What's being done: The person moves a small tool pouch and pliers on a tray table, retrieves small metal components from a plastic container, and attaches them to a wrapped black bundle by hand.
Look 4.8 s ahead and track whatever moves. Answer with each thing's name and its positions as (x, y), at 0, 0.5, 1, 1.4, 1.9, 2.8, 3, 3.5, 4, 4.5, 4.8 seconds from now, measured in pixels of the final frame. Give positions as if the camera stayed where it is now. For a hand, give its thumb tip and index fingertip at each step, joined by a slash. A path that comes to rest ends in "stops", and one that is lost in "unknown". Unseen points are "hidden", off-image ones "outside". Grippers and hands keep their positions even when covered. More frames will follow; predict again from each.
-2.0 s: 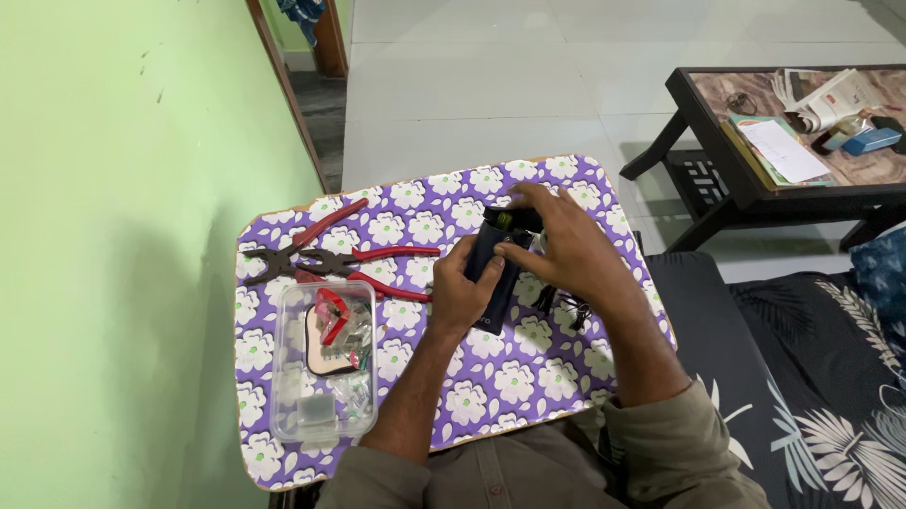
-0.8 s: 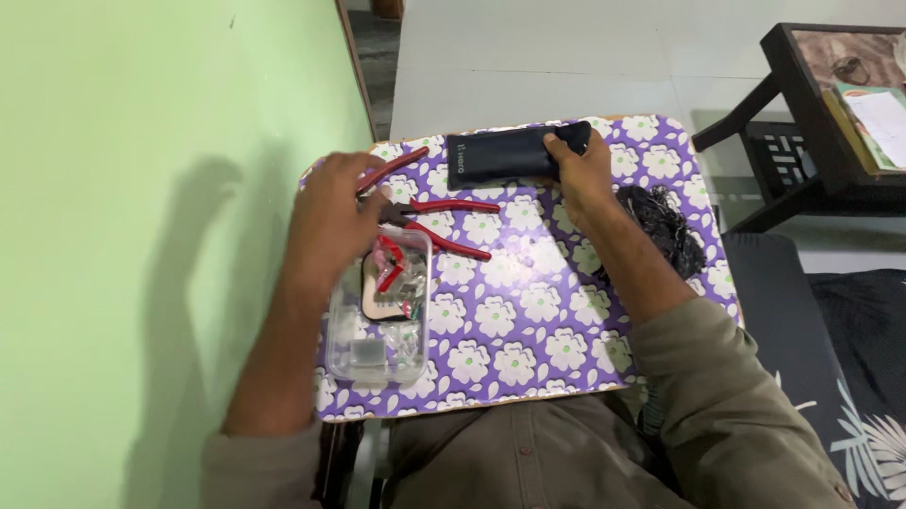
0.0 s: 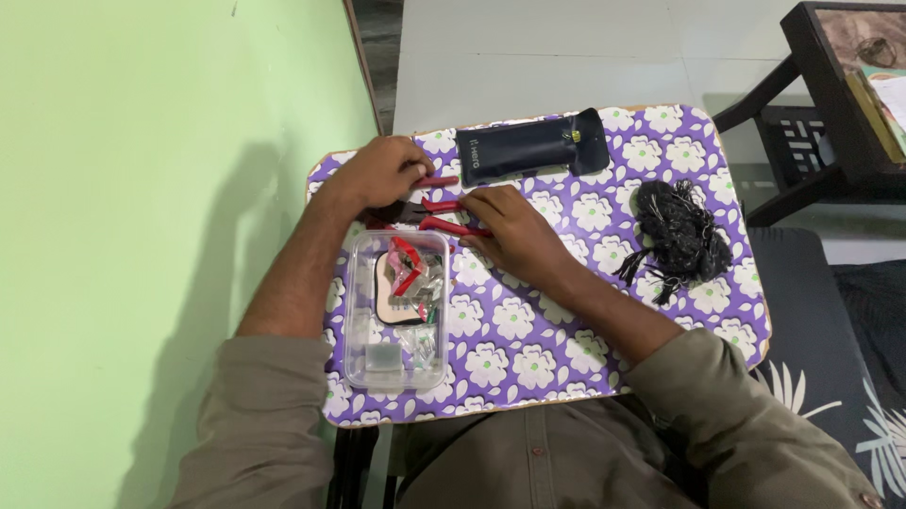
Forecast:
large pliers with dull red handles: (399, 191) (378, 200) (362, 201) (364, 200) (375, 183) (372, 185) (382, 180) (368, 189) stops
pliers with bright red handles: (432, 215) (427, 213) (424, 205) (425, 205) (431, 193) stops
clear plastic container: (398, 311) (398, 311) (398, 311) (398, 311) (398, 311) (412, 278) (424, 276) (432, 280) stops
red and clear plastic packet: (413, 271) (413, 271) (413, 271) (413, 271) (413, 271) (434, 246) (437, 242) (432, 245) (432, 238) (431, 220) (447, 245)
left hand: (422, 171)/(428, 169) (361, 214)/(379, 177) (348, 190)/(359, 173) (349, 228)/(349, 190) (368, 221)/(363, 179) (365, 200)/(362, 166) (398, 196)/(397, 168) (410, 223)/(425, 192) (409, 221)/(405, 198) (470, 287)/(383, 196) (448, 286)/(413, 218)
right hand: (462, 244)/(460, 198) (449, 272)/(439, 194) (432, 236)/(420, 182) (468, 229)/(468, 191) (468, 218)/(465, 198) (460, 270)/(452, 241) (480, 280)/(469, 263) (434, 256)/(440, 233) (443, 237)/(439, 212) (470, 216)/(469, 206) (492, 251)/(491, 249)

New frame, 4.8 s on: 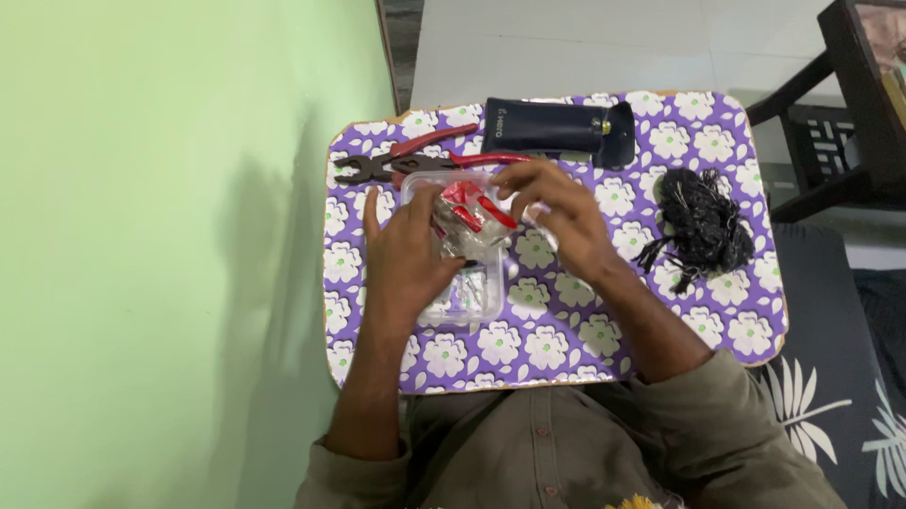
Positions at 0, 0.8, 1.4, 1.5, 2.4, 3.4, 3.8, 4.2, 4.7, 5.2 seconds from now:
left hand: (468, 260)/(439, 188) (453, 251)/(442, 226) (462, 243)/(440, 198) (456, 241)/(440, 197) (441, 245)/(440, 198) (603, 229)/(602, 197) (587, 215)/(585, 205) (586, 220)/(585, 210) (582, 220)/(583, 208) (579, 217)/(582, 206)
right hand: (516, 224)/(515, 222) (505, 192)/(518, 182) (485, 222)/(460, 201) (483, 223)/(461, 198) (475, 240)/(469, 225) (593, 214)/(594, 197) (592, 217)/(593, 201) (598, 218)/(589, 209) (591, 214)/(586, 204) (599, 222)/(599, 203)

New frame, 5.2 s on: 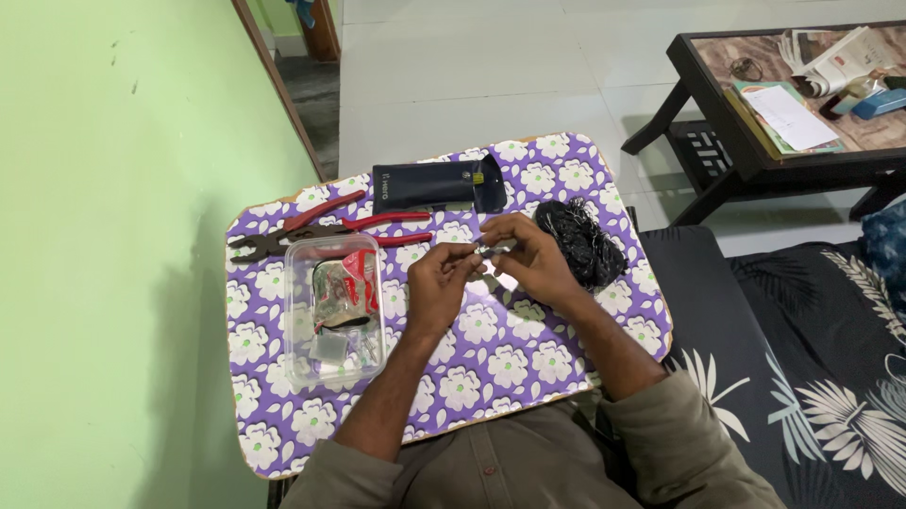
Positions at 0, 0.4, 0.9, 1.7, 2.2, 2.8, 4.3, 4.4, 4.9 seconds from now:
black thread bundle: (580, 243) (580, 243) (580, 243) (580, 243) (580, 243) (580, 243) (566, 262) (565, 263) (526, 271)
left hand: (475, 258)/(477, 247) (476, 262)/(476, 249) (471, 261)/(473, 247) (470, 251)/(462, 245) (440, 257)/(446, 261) (486, 262)/(483, 259) (484, 263)/(478, 261) (484, 262)/(478, 261) (472, 267)/(475, 254)
right hand: (491, 261)/(489, 243) (487, 252)/(483, 244) (492, 256)/(487, 234) (481, 270)/(481, 257) (495, 256)/(496, 243) (500, 264)/(499, 249) (532, 254)/(533, 236) (532, 257)/(535, 242) (490, 262)/(488, 253)

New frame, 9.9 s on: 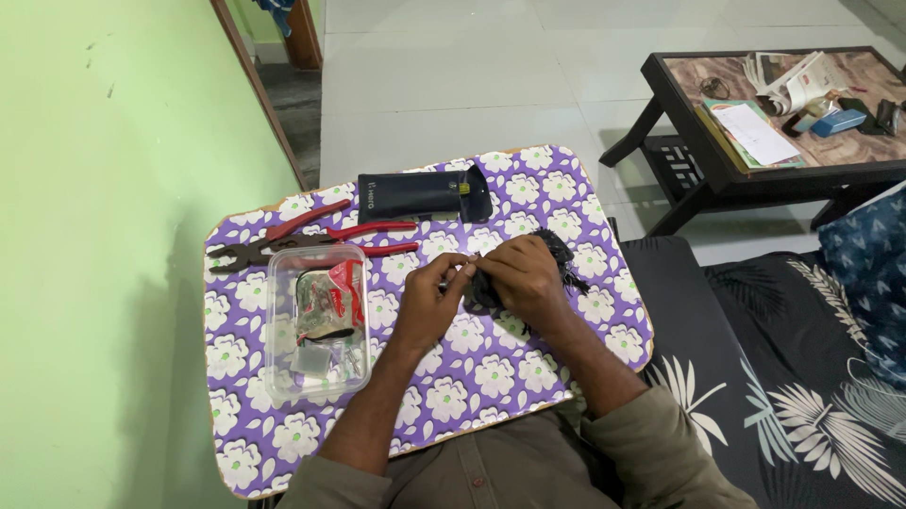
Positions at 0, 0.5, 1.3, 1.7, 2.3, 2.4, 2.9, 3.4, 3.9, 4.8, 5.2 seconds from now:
left hand: (471, 270)/(473, 264) (472, 270)/(476, 266) (473, 270)/(480, 273) (432, 248)/(453, 254) (453, 253)/(473, 250) (443, 252)/(460, 249) (474, 267)/(473, 261) (478, 267)/(477, 256) (472, 262)/(474, 260) (455, 255)/(460, 261) (471, 262)/(469, 265)
right hand: (490, 270)/(480, 259) (491, 269)/(477, 255) (491, 270)/(487, 259) (496, 261)/(492, 254) (479, 280)/(468, 266) (482, 278)/(472, 261) (499, 263)/(490, 244) (507, 267)/(489, 250) (499, 269)/(480, 254) (526, 241)/(523, 225) (494, 282)/(471, 252)

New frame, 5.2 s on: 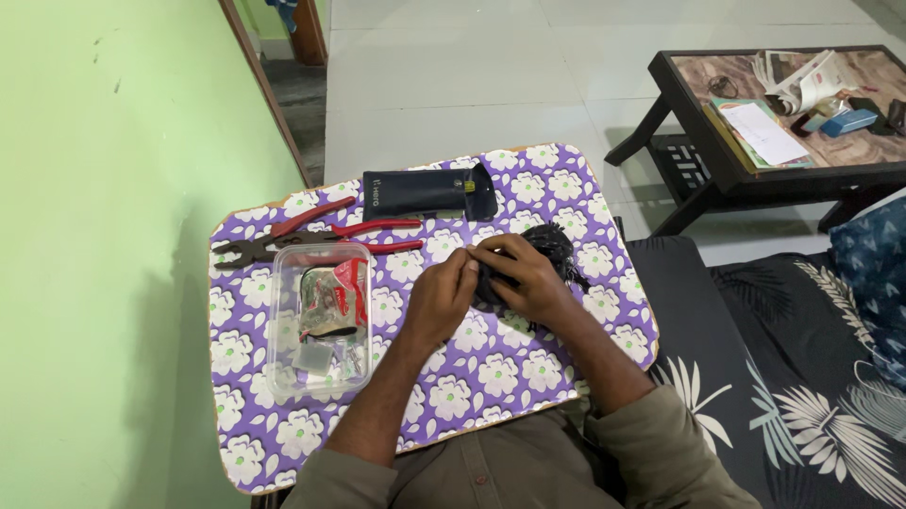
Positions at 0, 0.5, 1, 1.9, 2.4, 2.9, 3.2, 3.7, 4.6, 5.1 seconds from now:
right hand: (496, 280)/(473, 251) (499, 267)/(485, 252) (493, 278)/(474, 246) (496, 269)/(484, 255) (495, 265)/(485, 257) (498, 266)/(487, 251) (524, 241)/(522, 227) (494, 263)/(481, 243) (491, 270)/(478, 250) (509, 261)/(497, 245)

